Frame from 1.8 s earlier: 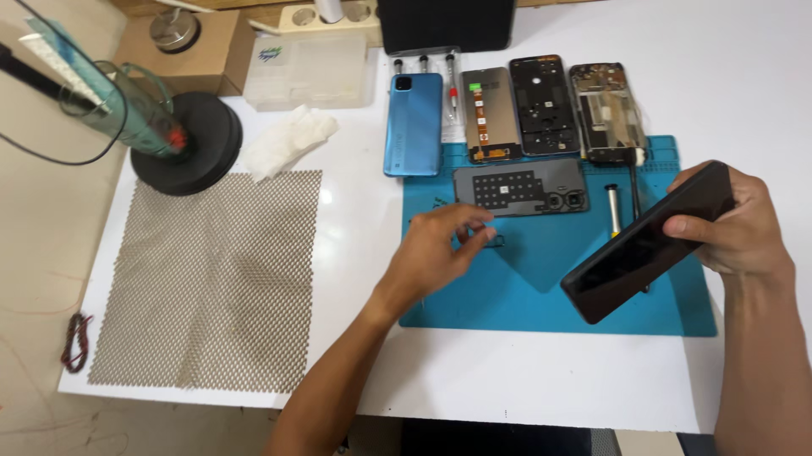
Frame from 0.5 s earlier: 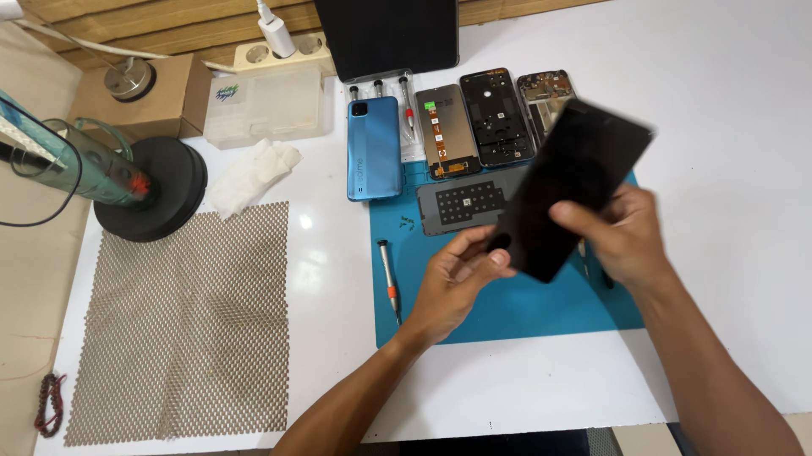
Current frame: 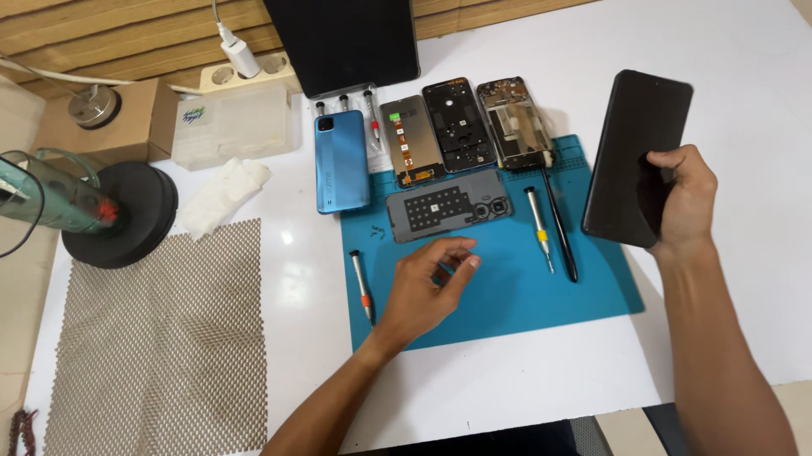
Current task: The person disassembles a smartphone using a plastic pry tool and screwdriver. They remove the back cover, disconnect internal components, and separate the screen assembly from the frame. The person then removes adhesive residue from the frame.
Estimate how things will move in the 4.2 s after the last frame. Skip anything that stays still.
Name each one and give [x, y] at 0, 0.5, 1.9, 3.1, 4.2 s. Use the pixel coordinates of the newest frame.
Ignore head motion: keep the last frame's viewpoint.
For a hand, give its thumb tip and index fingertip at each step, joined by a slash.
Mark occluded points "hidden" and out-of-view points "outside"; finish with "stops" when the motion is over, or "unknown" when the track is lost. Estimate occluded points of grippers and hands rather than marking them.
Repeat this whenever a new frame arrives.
black smartphone: [637, 158] [591, 182] [587, 186] [543, 218] [526, 270]
dark phone back cover: [448, 206] [465, 205] [556, 263] [500, 256] [500, 256]
small black SIM tray: [452, 262] [452, 262] [452, 262] [422, 268] [408, 220]
left hand: [475, 263]/[474, 244] [459, 235]/[446, 198] [533, 253]/[516, 255] [422, 275]/[412, 259] [501, 297]/[498, 275]
right hand: [663, 153]/[646, 155] [610, 171]/[583, 172] [607, 175]/[584, 179] [553, 215]/[542, 218] [525, 291]/[517, 257]

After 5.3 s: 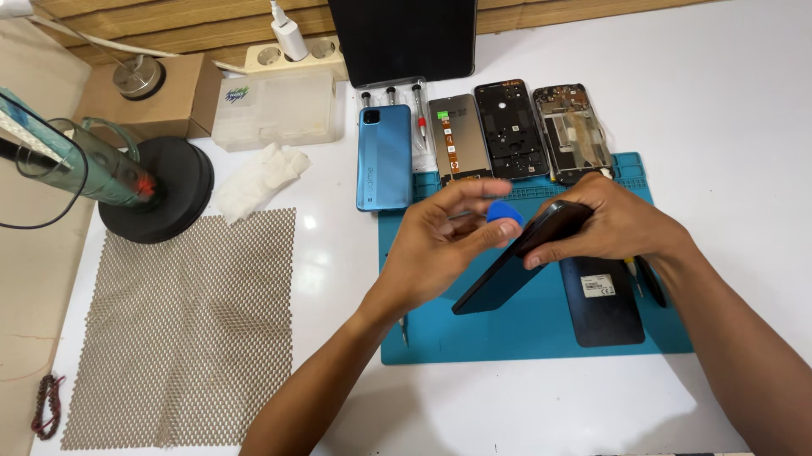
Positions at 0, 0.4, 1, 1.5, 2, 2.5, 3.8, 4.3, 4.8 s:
black smartphone: [523, 257] [528, 251] [529, 251] [535, 249] [533, 250] [546, 252] [549, 246] [555, 251] [557, 251]
blue plastic pry pick: [504, 214] [512, 220] [509, 223] [515, 222] [511, 223] hidden hidden [466, 257] [460, 259]
left hand: [504, 228]/[508, 193] [522, 231]/[523, 202] [517, 234]/[513, 214] [517, 231]/[513, 215] [520, 233]/[512, 215] [532, 245]/[526, 225] [464, 269]/[462, 255] [467, 260]/[466, 249] [470, 259]/[469, 248]
right hand: [537, 267]/[535, 250] [533, 267]/[533, 252] [525, 268]/[523, 251] [520, 265]/[532, 249] [523, 262]/[525, 242] [536, 267]/[533, 247] [555, 251]/[565, 232] [561, 248]/[579, 242] [566, 246]/[578, 240]

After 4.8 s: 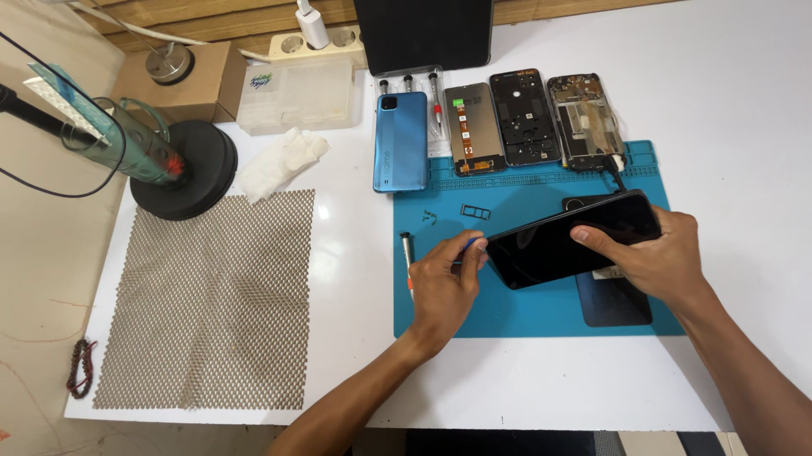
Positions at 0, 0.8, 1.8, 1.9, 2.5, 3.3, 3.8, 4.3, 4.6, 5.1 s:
black smartphone: [572, 239] [577, 241] [550, 238] [542, 242] [524, 254] [521, 263] [533, 259] [542, 259] [545, 256] [560, 238]
blue plastic pry pick: [475, 243] [486, 258] [475, 284] [475, 284] [475, 284] [475, 284] [475, 284] [475, 284] [475, 284] hidden
left hand: [484, 244]/[483, 233] [488, 248]/[489, 242] [479, 244]/[478, 211] [473, 244]/[477, 214] [523, 290]/[489, 215] [532, 305]/[485, 218] [545, 309]/[489, 222] [551, 306]/[495, 224] [548, 296]/[498, 221] [541, 249]/[513, 206]
right hand: [581, 235]/[594, 229] [585, 237]/[598, 229] [561, 255]/[570, 244] [559, 263]/[568, 253] [520, 291]/[527, 245] [558, 279]/[510, 243] [524, 272]/[513, 243] [516, 272]/[530, 272] [521, 251]/[529, 260] [538, 230]/[542, 238]

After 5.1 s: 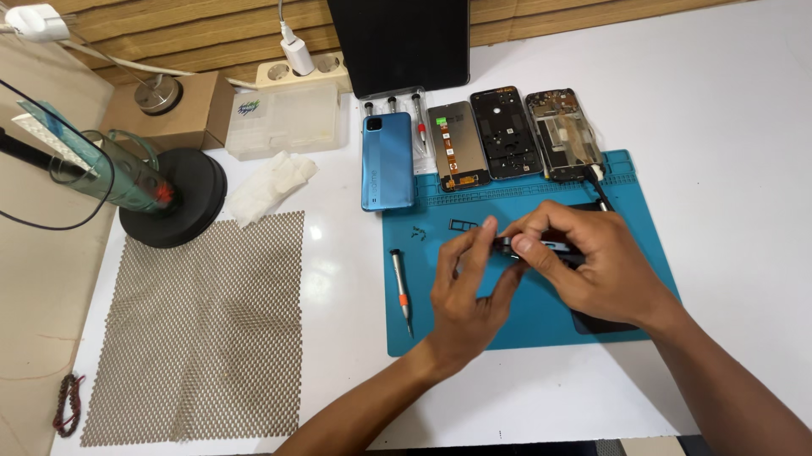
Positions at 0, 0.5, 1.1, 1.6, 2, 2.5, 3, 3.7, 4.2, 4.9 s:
black smartphone: [539, 251] [542, 236] [548, 221] [559, 217] [566, 216] [550, 216] [547, 216] [549, 215] [553, 215] [563, 211]
blue plastic pry pick: hidden hidden [461, 281] [545, 202] [547, 204] [497, 221] [491, 227] stops
left hand: [523, 262]/[492, 222] [483, 303]/[459, 275] [474, 291]/[471, 280] [544, 212]/[548, 192] [546, 218]/[544, 200] [498, 233]/[496, 218] [491, 233]/[490, 220] stops
right hand: [517, 244]/[522, 252] [550, 228]/[556, 238] [594, 183]/[591, 205] [598, 177]/[594, 198] [601, 175]/[596, 200] [592, 175]/[589, 195] [594, 168]/[593, 196] [600, 163]/[595, 191] [603, 166]/[601, 191] [629, 159]/[626, 196]

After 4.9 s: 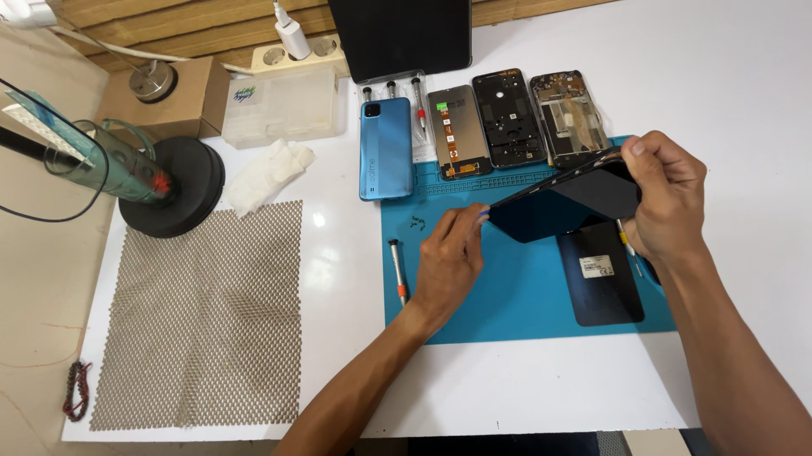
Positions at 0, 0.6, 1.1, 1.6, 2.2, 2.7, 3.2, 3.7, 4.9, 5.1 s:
black smartphone: [563, 198] [564, 198] [580, 204] [578, 204] [574, 210] [572, 209] [560, 212] [569, 206] [507, 244] [509, 244]
blue plastic pry pick: [483, 213] [479, 215] [491, 217] [500, 214] [492, 211] [485, 209] [467, 216] [450, 222] stops
left hand: [483, 222]/[486, 205] [482, 218]/[485, 205] [489, 220]/[493, 205] [497, 221]/[499, 206] [484, 217]/[492, 200] [486, 212]/[490, 200] [484, 227]/[492, 209] [450, 220]/[451, 207] [517, 283]/[483, 187] [515, 286]/[489, 187]
right hand: [633, 143]/[629, 181] [634, 143]/[628, 179] [659, 155]/[651, 171] [657, 152]/[640, 174] [652, 166]/[640, 199] [657, 163]/[646, 202] [650, 159]/[640, 205] [671, 166]/[647, 197] [519, 279]/[516, 255] [522, 273]/[520, 268]

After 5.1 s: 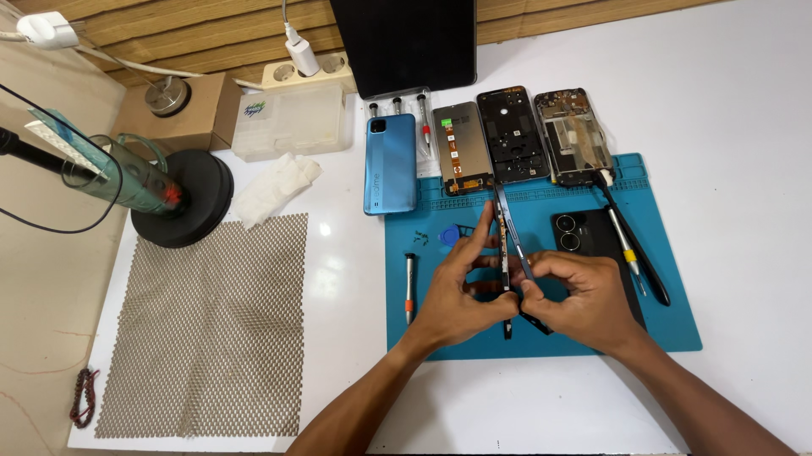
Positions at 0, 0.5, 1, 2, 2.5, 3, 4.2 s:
black smartphone: [509, 260] [508, 260] [504, 256] [507, 249] [559, 244] [561, 240] [566, 245]
blue plastic pry pick: [449, 236] [449, 236] [449, 236] [448, 233] [447, 232] [459, 235] [481, 233]
left hand: [514, 302]/[489, 203] [507, 302]/[488, 203] [513, 291]/[477, 199] [518, 279]/[460, 229] [455, 244]/[449, 229] [466, 243]/[469, 228] [483, 237]/[485, 224]
right hand: [522, 288]/[520, 283] [533, 276]/[552, 299] [519, 278]/[522, 289] [530, 272]/[530, 260] [604, 222]/[601, 238] [591, 229]/[603, 233] [586, 224]/[613, 245]

